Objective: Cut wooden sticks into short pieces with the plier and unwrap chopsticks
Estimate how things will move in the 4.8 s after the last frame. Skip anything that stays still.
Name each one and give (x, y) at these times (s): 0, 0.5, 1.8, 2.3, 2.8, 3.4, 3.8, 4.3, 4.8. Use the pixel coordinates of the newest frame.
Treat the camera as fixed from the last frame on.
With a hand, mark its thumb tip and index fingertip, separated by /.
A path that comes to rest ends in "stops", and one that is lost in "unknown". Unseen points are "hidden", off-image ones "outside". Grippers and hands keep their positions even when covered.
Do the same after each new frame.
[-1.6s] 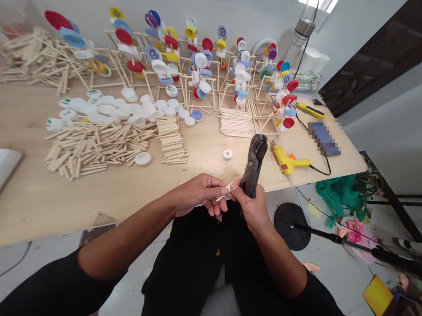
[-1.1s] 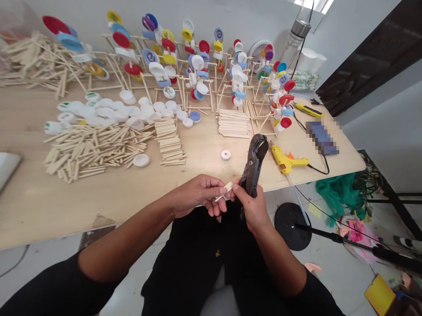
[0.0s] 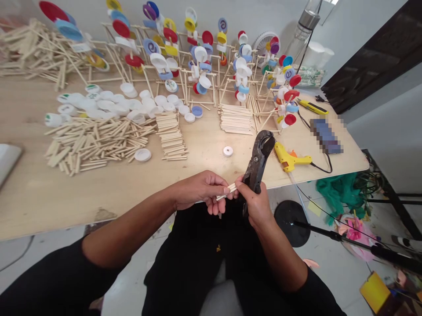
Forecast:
short wooden stick: (226, 193) (226, 193) (224, 193) (223, 187) (173, 160) (178, 158) (179, 159) hidden hidden
short wooden stick: (229, 187) (230, 186) (228, 186) (221, 185) hidden hidden hidden hidden hidden
left hand: (238, 192)/(232, 202) (239, 192)/(231, 202) (234, 191)/(228, 201) (223, 189)/(219, 200) (166, 165)/(168, 165) (174, 158)/(174, 159) (173, 158)/(175, 155) (211, 150)/(212, 149) (231, 133)/(230, 138)

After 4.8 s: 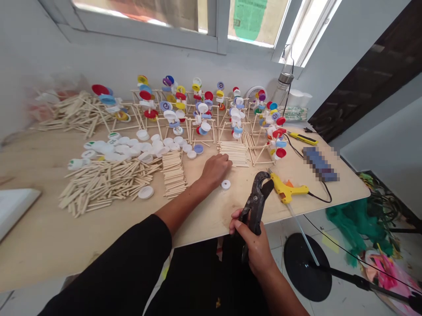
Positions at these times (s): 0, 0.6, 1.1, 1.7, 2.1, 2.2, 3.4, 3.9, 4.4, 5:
black cutting plier: (254, 211) (253, 208) (253, 185) (230, 193) (237, 206) (239, 210) (247, 207) (244, 204) (244, 192) (244, 197)
white bottle cap with hole: (226, 184) (226, 184) (225, 184) (198, 174) stops
short wooden stick: hidden hidden hidden (187, 219) (197, 228) (199, 229) (209, 220) stops
wooden stick: hidden (235, 170) (203, 199) (202, 208) (205, 225) (206, 228) (220, 213) (219, 212) (217, 211) (218, 216)
left hand: (228, 167)/(227, 171) (222, 173)/(222, 175) (192, 209)/(190, 217) (196, 226)/(191, 231) (206, 233)/(201, 253) (207, 235)/(201, 256) (210, 224)/(212, 237) (212, 227)/(214, 238) (218, 223)/(216, 232) (219, 223)/(215, 237)
right hand: (234, 221)/(234, 217) (234, 217)/(235, 213) (232, 187)/(235, 186) (206, 206)/(209, 202) (211, 217)/(214, 219) (212, 220)/(214, 222) (217, 213)/(225, 207) (216, 214)/(221, 208) stops

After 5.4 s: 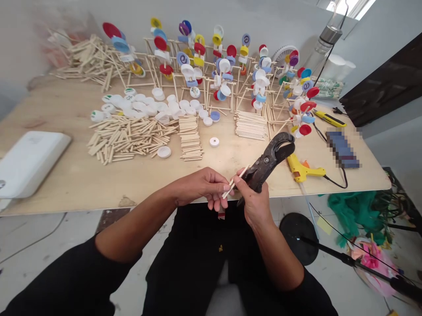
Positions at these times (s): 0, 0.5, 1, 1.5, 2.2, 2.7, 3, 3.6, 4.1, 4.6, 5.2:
black cutting plier: (263, 169) (264, 170) (270, 179) (243, 200) (240, 200) (242, 199) (241, 199) (240, 199) stops
short wooden stick: (229, 184) (230, 184) (222, 177) (220, 176) (224, 175) (226, 177) (228, 178) stops
wooden stick: (235, 182) (236, 183) (228, 174) (228, 172) (234, 172) (236, 174) (238, 176) (240, 180) (238, 181) stops
left hand: (236, 190)/(229, 201) (237, 191)/(229, 201) (227, 184)/(221, 194) (226, 184)/(216, 197) (226, 185)/(213, 197) (228, 184)/(213, 196) (227, 184)/(214, 197) (225, 187)/(216, 197) (221, 187)/(217, 195) stops
right hand: (235, 177)/(238, 175) (236, 178)/(239, 175) (243, 191)/(244, 185) (235, 224)/(232, 211) (235, 224)/(231, 208) (235, 221)/(232, 208) (234, 220)/(231, 210) (233, 219)/(231, 211) (230, 218)/(231, 216) (229, 215)/(234, 220) (228, 212)/(235, 221)

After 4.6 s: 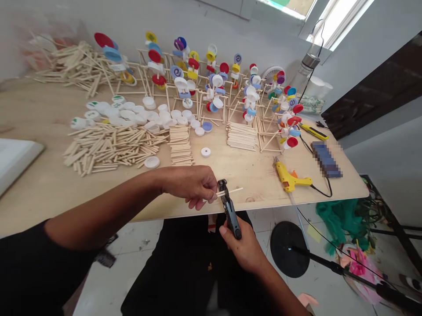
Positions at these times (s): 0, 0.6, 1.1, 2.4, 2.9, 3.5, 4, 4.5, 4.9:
left hand: (211, 200)/(209, 207) (212, 200)/(207, 207) (215, 196)/(210, 203) (205, 193)/(213, 197) (216, 199)/(214, 208) (217, 195)/(214, 207) (218, 195)/(214, 205) (220, 195)/(213, 207) (212, 196)/(214, 199)

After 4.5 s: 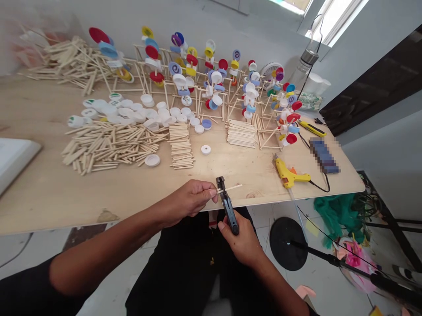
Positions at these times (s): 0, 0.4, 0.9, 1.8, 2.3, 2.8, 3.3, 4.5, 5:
wooden stick: (227, 189) (227, 187) (227, 186) (226, 186) (226, 186) (226, 187) (226, 184) (225, 185) (216, 190)
left hand: (221, 191)/(215, 203) (213, 192)/(216, 195) (217, 191)/(215, 201) (216, 192)/(215, 200) (216, 191)/(216, 199) (216, 189)/(216, 200) (215, 190)/(217, 195) (208, 192)/(213, 191) (211, 193)/(212, 191)

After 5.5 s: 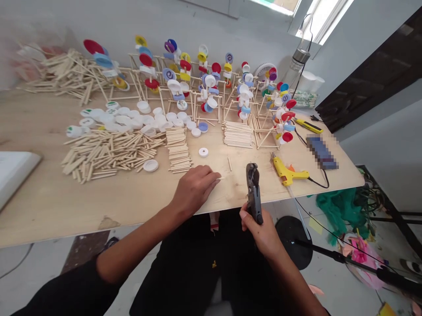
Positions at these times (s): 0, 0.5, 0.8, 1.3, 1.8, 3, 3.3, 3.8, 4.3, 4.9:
black cutting plier: (254, 195) (258, 202) (253, 201) (249, 200) (248, 201) (248, 201) (251, 199) (249, 200) (248, 202) (243, 205)
short wooden stick piece: (229, 163) (233, 167) (232, 169) (225, 175) hidden hidden hidden hidden hidden hidden
wooden stick: hidden hidden hidden hidden hidden hidden hidden (245, 156) (240, 166) (230, 165)
left hand: (217, 179)/(219, 179) (231, 164)/(228, 167) (227, 166)/(225, 171) (219, 173)/(218, 178) (176, 151)/(176, 154) (222, 154)/(222, 156) (235, 143)/(235, 148) (234, 155)/(234, 159) (234, 160)/(235, 163) (223, 179)/(225, 181)
right hand: (240, 212)/(241, 214) (243, 214)/(243, 220) (239, 213)/(240, 220) (235, 213)/(237, 221) (234, 216)/(235, 220) (234, 213)/(234, 220) (237, 211)/(237, 219) (236, 212)/(235, 218) (234, 216)/(234, 222) (229, 219)/(229, 224)

